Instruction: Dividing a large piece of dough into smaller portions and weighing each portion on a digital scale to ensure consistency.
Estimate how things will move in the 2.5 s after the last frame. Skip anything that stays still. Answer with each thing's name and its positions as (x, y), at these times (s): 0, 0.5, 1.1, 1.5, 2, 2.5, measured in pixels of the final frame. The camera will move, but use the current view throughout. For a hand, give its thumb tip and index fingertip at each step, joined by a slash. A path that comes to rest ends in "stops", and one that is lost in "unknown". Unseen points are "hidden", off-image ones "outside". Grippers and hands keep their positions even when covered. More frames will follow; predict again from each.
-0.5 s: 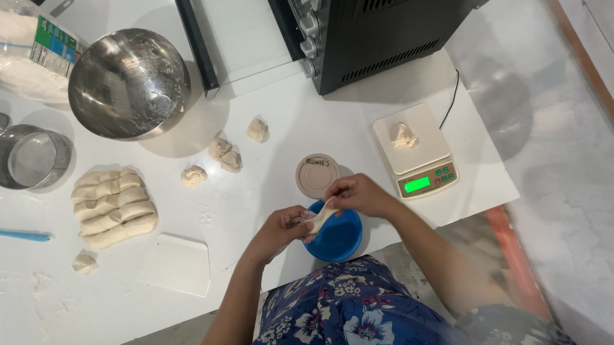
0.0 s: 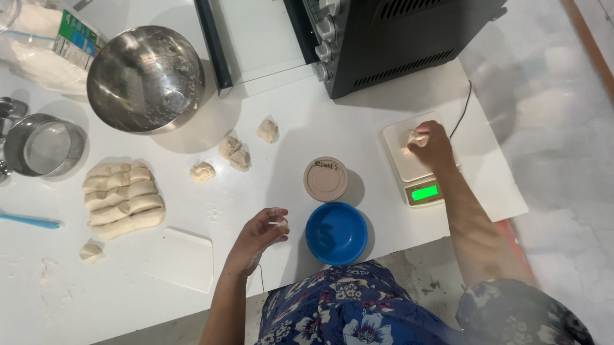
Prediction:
lumpy dough portion: (414, 140) (414, 140) (414, 140) (414, 140) (406, 137) (256, 161)
left hand: (285, 226)/(287, 215) (277, 229)/(280, 218) (265, 232)/(264, 209) (215, 233)/(223, 224) (216, 244)/(223, 238) (211, 249)/(209, 244)
right hand: (409, 144)/(420, 127) (411, 143)/(418, 117) (463, 123)/(461, 119) (442, 132)/(439, 130) (411, 130)/(420, 119) (309, 165)/(294, 149)

